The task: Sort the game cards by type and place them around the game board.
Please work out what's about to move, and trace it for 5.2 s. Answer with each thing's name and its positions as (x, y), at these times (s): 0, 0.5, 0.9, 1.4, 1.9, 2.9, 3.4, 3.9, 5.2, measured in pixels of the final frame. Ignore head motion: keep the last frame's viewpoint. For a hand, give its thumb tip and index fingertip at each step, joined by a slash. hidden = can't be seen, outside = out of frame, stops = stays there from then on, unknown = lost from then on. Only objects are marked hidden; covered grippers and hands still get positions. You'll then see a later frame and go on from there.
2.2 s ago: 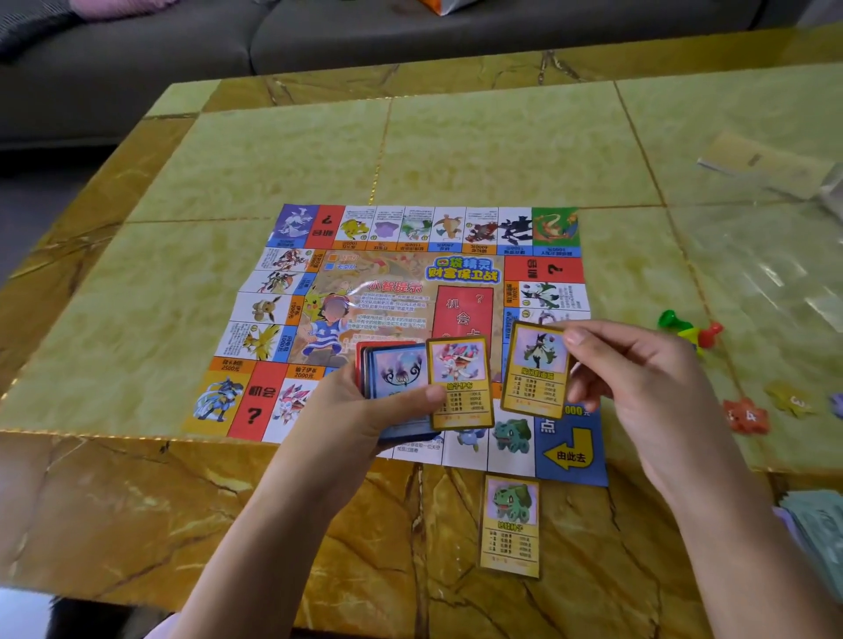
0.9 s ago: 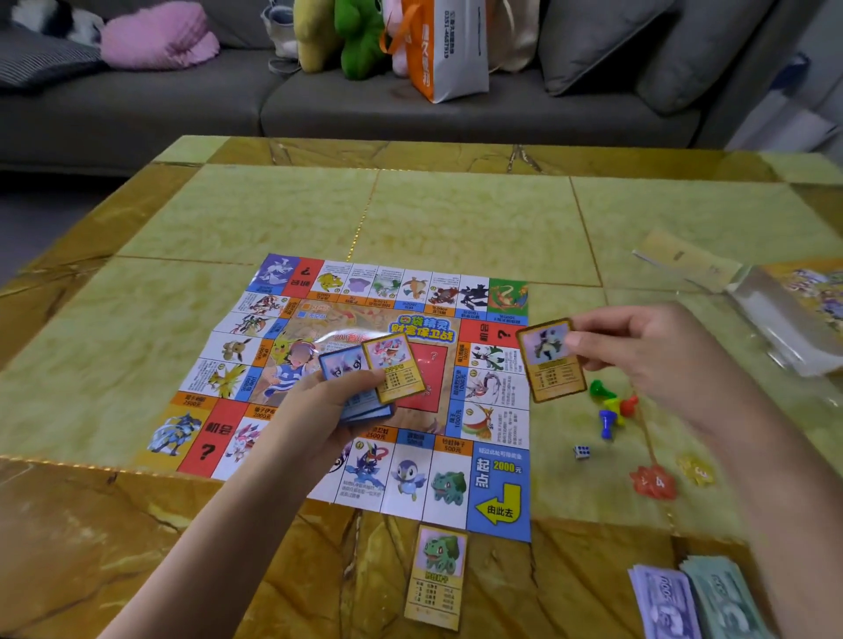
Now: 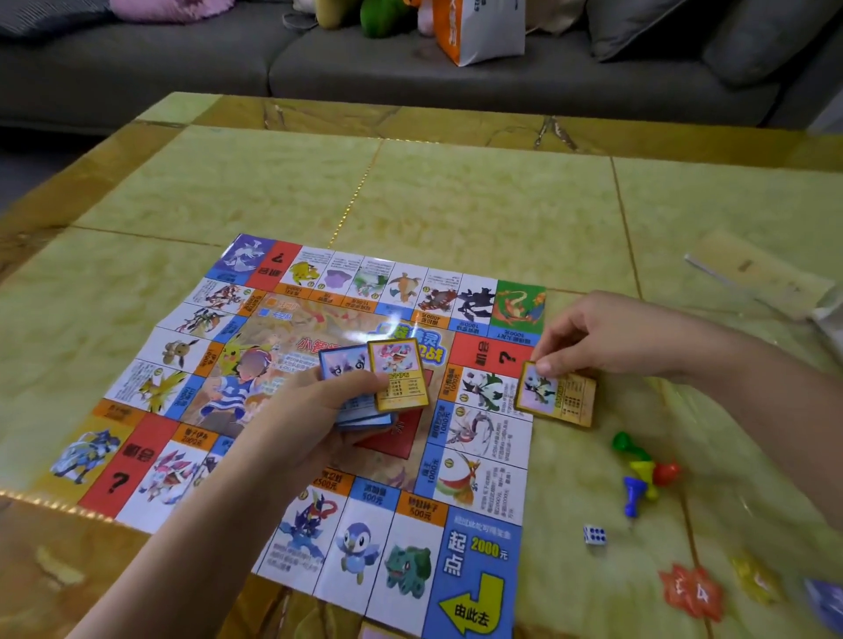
stack of game cards: (353, 387) (355, 389) (356, 388) (355, 388) (328, 365) (352, 490) (344, 480) (333, 482) (316, 481)
yellow card with green and black creature: (556, 394) (588, 415) (586, 414) (578, 412) (571, 418) (571, 418) (571, 418) (571, 418) (581, 413)
yellow card with pink creature: (398, 374) (400, 376) (401, 377) (401, 375) (381, 347) (563, 430) (609, 437) (598, 428) (382, 455)
blue card with chandelier creature: (348, 373) (350, 375) (352, 374) (350, 375) (320, 351) (356, 483) (350, 473) (337, 475) (328, 463)
left hand: (390, 376)/(390, 377) (395, 379)/(390, 381) (396, 380)/(391, 378) (394, 379)/(393, 380) (373, 353)/(373, 348) (356, 478)/(385, 459) (347, 468)/(365, 452) (336, 470)/(356, 464) (362, 483)/(363, 456)
right hand: (532, 375)/(528, 374) (555, 400)/(558, 388) (553, 400)/(561, 385) (547, 397)/(555, 382) (559, 326)/(571, 350) (576, 425)/(552, 430) (620, 442)/(607, 449) (613, 427)/(590, 437) (561, 413)/(553, 379)

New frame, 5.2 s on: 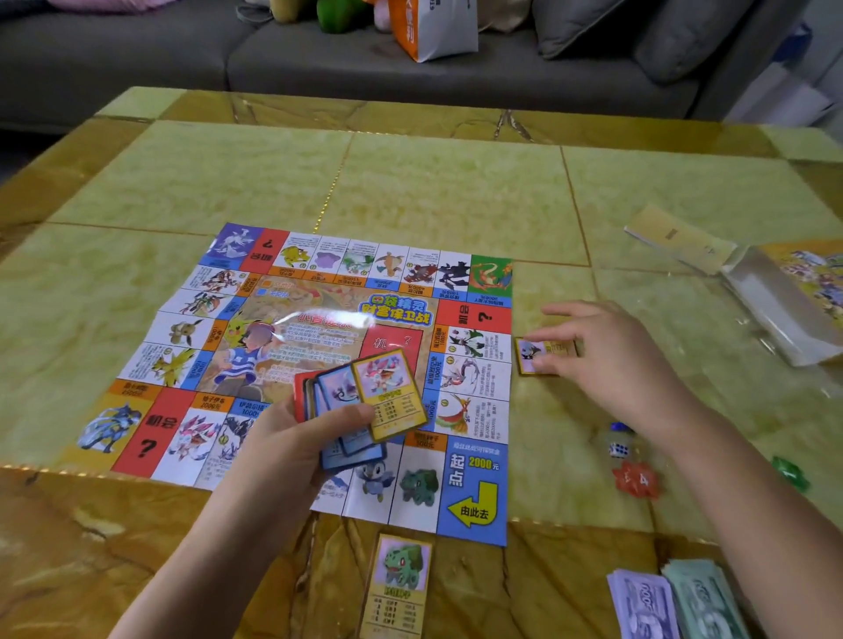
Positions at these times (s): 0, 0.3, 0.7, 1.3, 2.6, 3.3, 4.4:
stack of game cards: (337, 416) (314, 403) (316, 402) (239, 385) (44, 400) (75, 412) (59, 409)
yellow card with pink creature: (390, 393) (364, 377) (364, 378) (306, 365) (276, 329) (245, 398) (130, 546)
blue card with chandelier creature: (345, 402) (320, 392) (321, 392) (253, 374) (55, 381) (93, 388) (74, 386)
left hand: (376, 415)/(374, 396) (349, 396)/(345, 379) (349, 398)/(348, 382) (298, 395)/(292, 348) (7, 370)/(61, 358) (72, 390)/(104, 376) (52, 386)/(82, 373)
right hand: (530, 359)/(522, 332) (520, 357)/(518, 329) (526, 343)/(522, 328) (332, 339)/(333, 335) (292, 311)/(285, 313) (262, 354)/(257, 372) (152, 526)/(163, 510)

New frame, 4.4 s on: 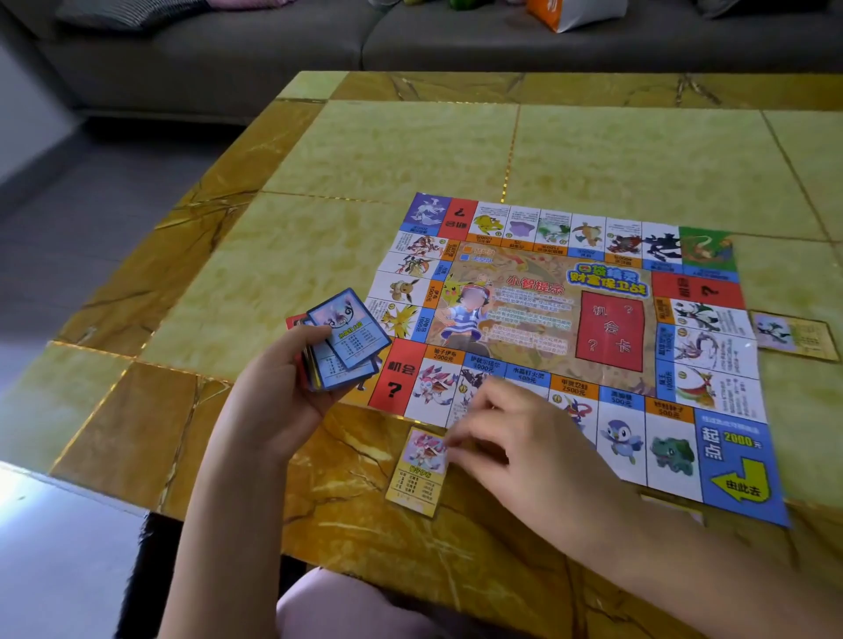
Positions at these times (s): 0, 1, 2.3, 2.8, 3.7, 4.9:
stack of game cards: (337, 347) (345, 347) (386, 353) (388, 354) (384, 355) (473, 387)
blue card with chandelier creature: (348, 328) (357, 330) (618, 371) (534, 487) (512, 500) (518, 501)
blue card with penguin: hidden hidden (397, 349) (399, 353) (394, 354) (543, 405)
left hand: (335, 326)/(351, 317) (343, 330)/(357, 322) (386, 324)/(405, 325) (390, 331)/(412, 329) (386, 331)/(407, 327) (519, 399)/(525, 365)
right hand: (438, 456)/(439, 444) (434, 489)/(411, 468) (642, 347)/(639, 363) (545, 457)/(555, 441) (524, 504)/(497, 468) (562, 381)/(553, 392)

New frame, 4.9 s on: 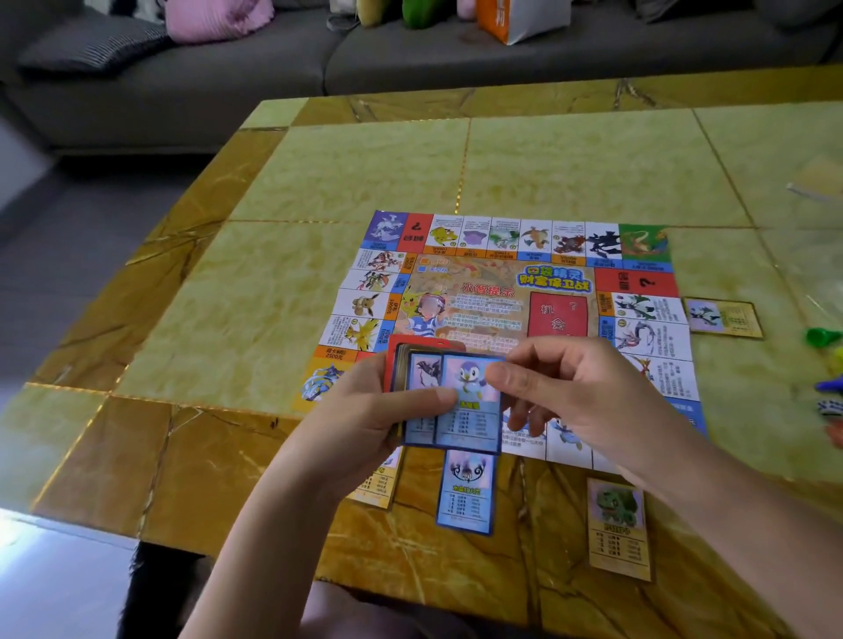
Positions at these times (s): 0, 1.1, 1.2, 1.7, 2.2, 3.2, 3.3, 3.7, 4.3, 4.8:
stack of game cards: (419, 391) (416, 388) (414, 387) (414, 388) (416, 390) (461, 409) (462, 409) (473, 438) (414, 386) (416, 387)
blue card with penguin: (469, 402) (559, 520) (562, 522) (560, 521) (566, 519) (576, 531) stops
blue card with red and black creature: (423, 393) (421, 388) (421, 388) (419, 388) (423, 390) (476, 414) (491, 418) (518, 462) (566, 462) (571, 467)
left hand: (457, 398)/(467, 366) (421, 370)/(432, 361) (419, 369)/(432, 360) (419, 370)/(428, 357) (424, 372)/(435, 361) (469, 421)/(501, 388) (478, 420)/(503, 392) (514, 454)/(518, 419) (421, 373)/(446, 356) (424, 374)/(449, 355)
right hand: (487, 378)/(487, 389) (568, 488)/(595, 478) (570, 493)/(595, 479) (547, 533)/(531, 481) (557, 524)/(545, 470) (582, 438)/(565, 435) (578, 404)/(562, 410) (527, 447)/(551, 459) (594, 439)/(581, 468) (597, 436)/(587, 466)

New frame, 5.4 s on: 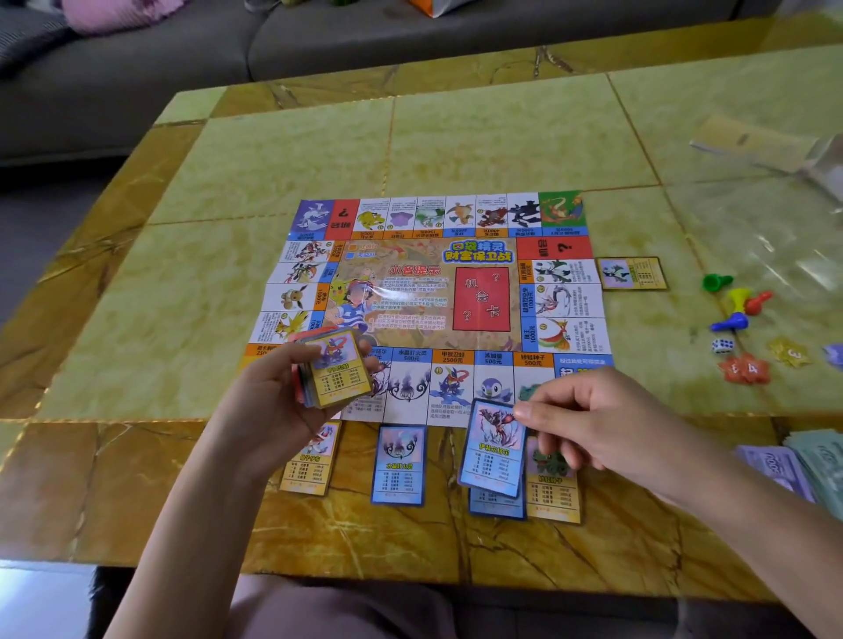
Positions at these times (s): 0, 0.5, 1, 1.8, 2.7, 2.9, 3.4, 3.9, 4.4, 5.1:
stack of game cards: (333, 368) (320, 357) (248, 351) (229, 353) (232, 353) (249, 359) (271, 365) stops
blue card with red and black creature: (494, 447) (494, 452) (455, 404) (344, 432) (335, 467) (332, 471) (344, 471) (339, 467) (342, 475) (342, 475)
yellow card with blue and red creature: (337, 366) (324, 356) (252, 348) (234, 349) (237, 350) (255, 355) (276, 363) stops
left hand: (331, 353)/(367, 339) (306, 347)/(352, 328) (223, 336)/(277, 316) (211, 344)/(261, 315) (216, 340)/(258, 316) (240, 343)/(275, 324) (263, 346)/(295, 329) stops
right hand: (508, 408)/(515, 437) (501, 411)/(520, 445) (476, 367)/(487, 398) (377, 393)/(387, 407) (356, 426)/(375, 433) (372, 437)/(381, 431) (403, 475)/(374, 467) (404, 469)/(370, 457) (406, 497)/(391, 458) (409, 503)/(402, 457)

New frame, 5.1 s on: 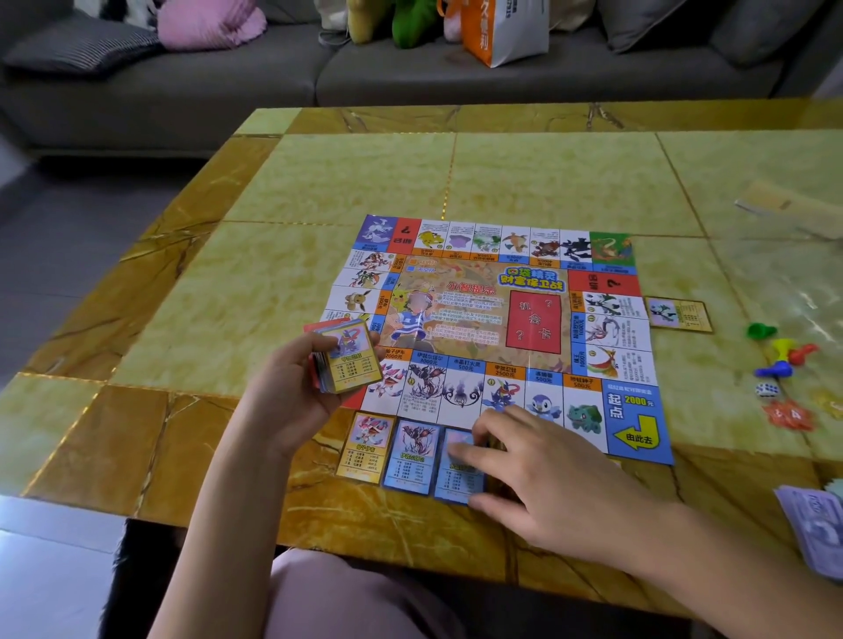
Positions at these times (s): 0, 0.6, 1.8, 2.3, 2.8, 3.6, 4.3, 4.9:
stack of game cards: (346, 356) (359, 356) (394, 368) (425, 417) (427, 424) (417, 414) (421, 425) (421, 431)
yellow card with blue and red creature: (350, 356) (364, 356) (514, 376) (553, 391) (547, 425) (507, 472) stops
left hand: (344, 337)/(367, 326) (356, 342)/(383, 327) (386, 337)/(419, 338) (448, 400)/(461, 407) (442, 405)/(462, 421) (431, 399)/(451, 402) (440, 411)/(458, 414) (435, 416)/(457, 419)
right hand: (466, 498)/(454, 457) (450, 459)/(434, 424) (539, 350)/(536, 358) (569, 358)/(581, 373) (563, 389)/(572, 408) (519, 428)/(530, 447) (497, 472)/(504, 444) (487, 492)/(493, 439)

